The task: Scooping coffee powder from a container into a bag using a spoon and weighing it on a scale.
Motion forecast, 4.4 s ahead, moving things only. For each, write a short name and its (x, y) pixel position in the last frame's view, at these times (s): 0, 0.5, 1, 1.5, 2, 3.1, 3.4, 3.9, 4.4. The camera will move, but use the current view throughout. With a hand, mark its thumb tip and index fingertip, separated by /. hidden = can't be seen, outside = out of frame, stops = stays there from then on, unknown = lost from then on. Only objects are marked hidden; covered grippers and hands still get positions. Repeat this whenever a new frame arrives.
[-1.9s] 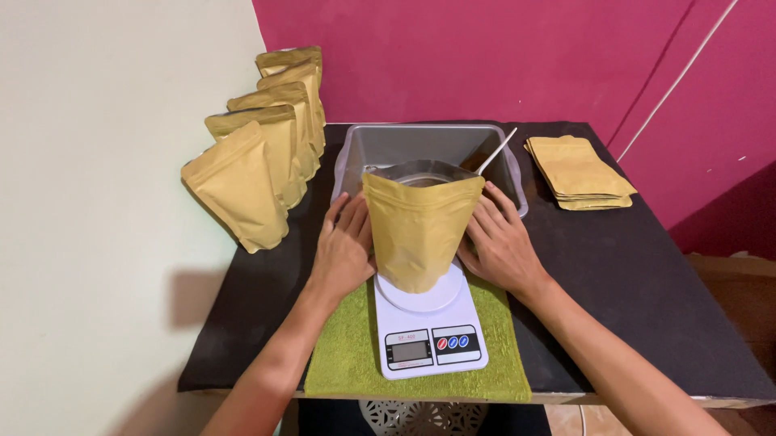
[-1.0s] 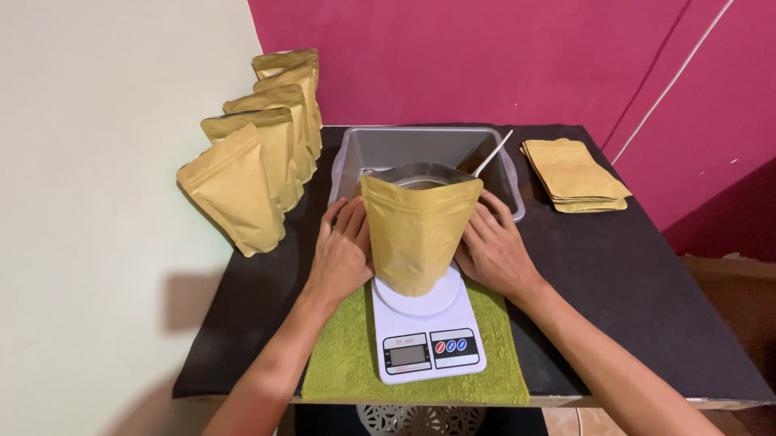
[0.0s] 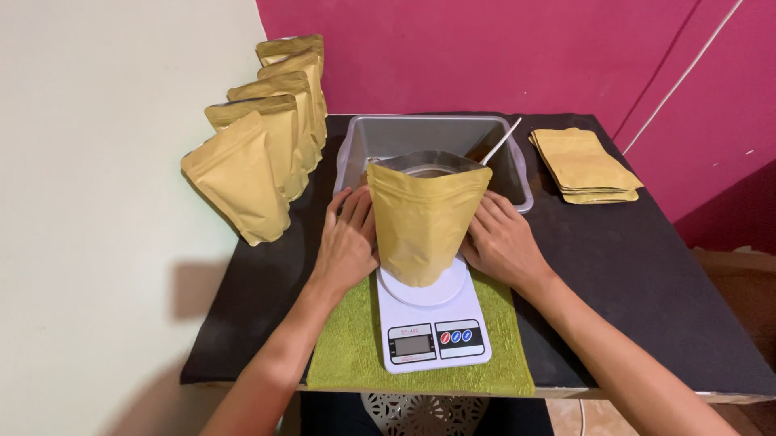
open kraft paper pouch: (424, 222) (424, 222) (424, 222) (424, 222) (415, 225) (333, 190) (354, 203) (370, 180) (353, 191)
white plastic spoon: (497, 145) (497, 145) (497, 145) (497, 142) (481, 152) (393, 158) (388, 142) (422, 146) (398, 172)
left hand: (390, 233)/(385, 202) (379, 228)/(385, 208) (388, 226)/(381, 190) (341, 212)/(355, 183) (420, 263)/(403, 244) (298, 169)/(317, 170) (312, 185)/(324, 193) (400, 231)/(327, 154) (381, 220)/(319, 156)
right hand: (456, 227)/(455, 209) (460, 220)/(457, 203) (455, 225)/(455, 204) (498, 142)/(488, 125) (499, 132)/(491, 136) (399, 171)/(398, 170) (410, 173)/(404, 169) (439, 150)/(429, 150) (410, 178)/(402, 180)

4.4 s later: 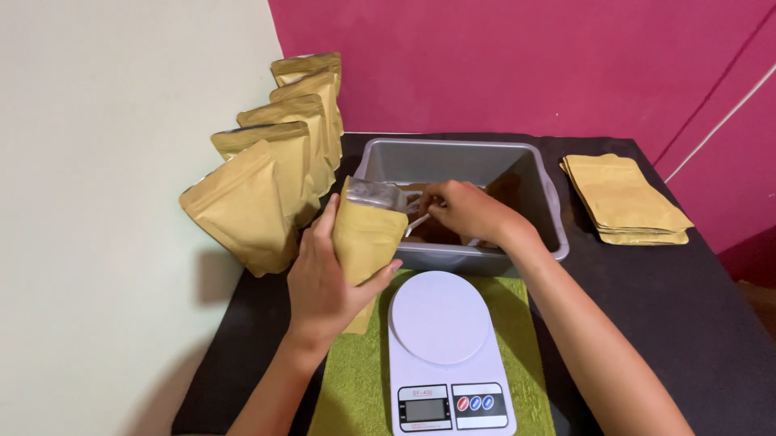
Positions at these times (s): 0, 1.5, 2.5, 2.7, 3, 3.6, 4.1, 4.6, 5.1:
open kraft paper pouch: (366, 242) (371, 290) (373, 245) (374, 246) (373, 247) (377, 246) (380, 246) stops
white plastic spoon: (418, 222) (449, 175) (464, 156) (449, 165) (419, 196) (441, 223) (465, 173) (467, 170) (435, 189)
left hand: (397, 265)/(330, 194) (396, 322)/(333, 258) (405, 262)/(347, 197) (406, 261)/(352, 198) (404, 260)/(351, 199) (402, 261)/(350, 202) (402, 262)/(352, 205) (407, 266)/(352, 203) (412, 273)/(353, 205)
right hand: (430, 214)/(421, 214) (478, 167)/(466, 156) (498, 143)/(483, 144) (482, 147)/(466, 153) (426, 194)/(409, 203) (448, 209)/(452, 221) (494, 157)/(482, 167) (498, 156)/(483, 148) (455, 177)/(437, 187)

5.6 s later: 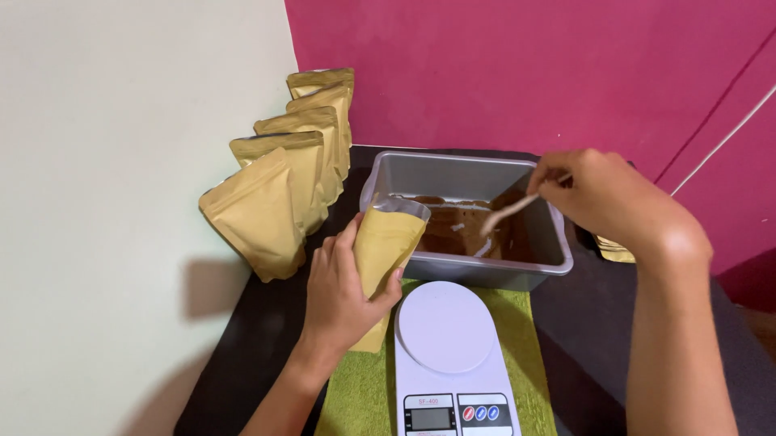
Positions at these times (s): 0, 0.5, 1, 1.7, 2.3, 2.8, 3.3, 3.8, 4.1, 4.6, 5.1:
open kraft paper pouch: (386, 258) (380, 259) (377, 256) (368, 259) (448, 263) (459, 273) (458, 277) (456, 281) (458, 279) (456, 279) (455, 272)
white plastic spoon: (513, 208) (519, 245) (520, 246) (534, 259) stops
left hand: (399, 272)/(358, 218) (406, 284)/(344, 225) (402, 277)/(341, 221) (387, 267)/(332, 224) (463, 293)/(415, 203) (454, 325)/(449, 287) (444, 308)/(442, 287) (445, 306)/(437, 274) (436, 300)/(438, 266) (407, 285)/(423, 264) (403, 279)/(406, 284)
right hand: (548, 189)/(530, 205) (528, 230)/(527, 241) (536, 227)/(531, 232) (550, 211)/(529, 198) (486, 278)/(484, 274) (487, 292)/(475, 283) (496, 295)/(488, 308) (469, 312)/(472, 291) (479, 308)/(478, 284) (490, 293)/(476, 288) (486, 290)/(487, 294)

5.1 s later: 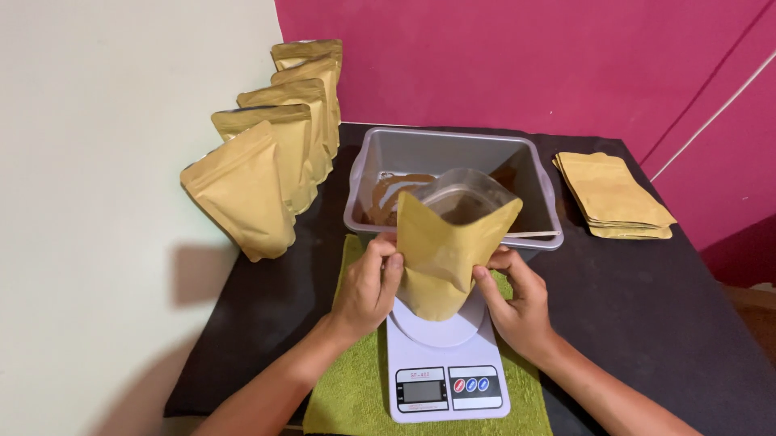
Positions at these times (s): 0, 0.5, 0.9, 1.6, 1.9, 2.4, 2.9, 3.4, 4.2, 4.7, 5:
open kraft paper pouch: (449, 249) (450, 248) (455, 250) (454, 253) (454, 251) (455, 252) (454, 254) (453, 253) (468, 245) (389, 236) (341, 248)
white plastic spoon: (521, 235) (521, 235) (521, 235) (521, 235) (521, 235) (521, 235) (521, 235) (521, 235) (523, 236) (511, 224) (495, 187)
left hand: (396, 257)/(400, 262) (399, 260)/(398, 263) (414, 270)/(406, 272) (418, 260)/(409, 273) (398, 259)/(400, 263) (408, 267)/(403, 269) (399, 269)/(400, 269) (391, 275)/(395, 268) (533, 272)/(435, 240) (426, 247)/(330, 201) (377, 251)/(292, 200)
right hand: (479, 267)/(481, 271) (478, 266)/(480, 268) (476, 269)/(480, 271) (465, 284)/(477, 277) (496, 270)/(483, 267) (480, 278)/(476, 276) (490, 276)/(484, 277) (525, 261)/(519, 254) (561, 227)/(551, 230) (561, 211)/(550, 220) (523, 167)/(530, 180)

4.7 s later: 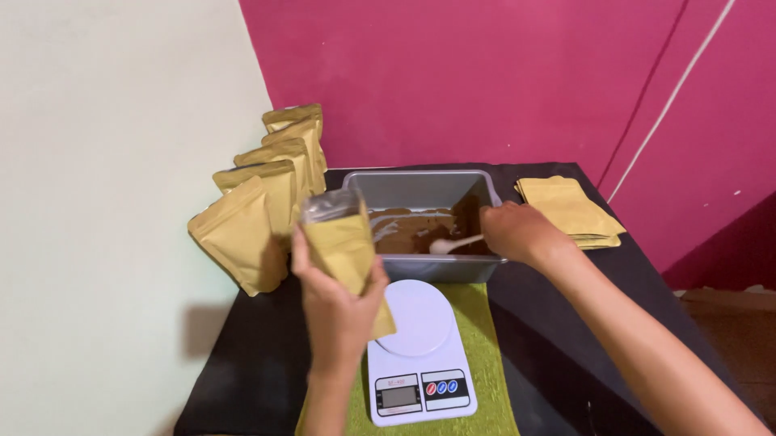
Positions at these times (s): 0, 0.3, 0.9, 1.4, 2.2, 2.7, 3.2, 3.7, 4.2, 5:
open kraft paper pouch: (344, 254) (312, 269) (327, 267) (334, 264) (341, 262) stops
white plastic spoon: (463, 241) (448, 212) (379, 225) (376, 230) (398, 194) (403, 172) (376, 185) (396, 223) (412, 181) (366, 201)
left hand: (377, 262)/(294, 230) (341, 270)/(272, 234) (352, 292)/(292, 249) (358, 294)/(298, 253) (353, 293)/(305, 249) (359, 295)/(312, 248) stops
right hand: (503, 226)/(497, 235) (468, 193)/(476, 203) (388, 213)/(382, 224) (389, 216)/(380, 225) (423, 179)/(406, 186) (426, 153)/(415, 166) (407, 170)/(398, 174) (410, 207)/(404, 222) (440, 165)/(422, 177) (392, 189)/(374, 197)

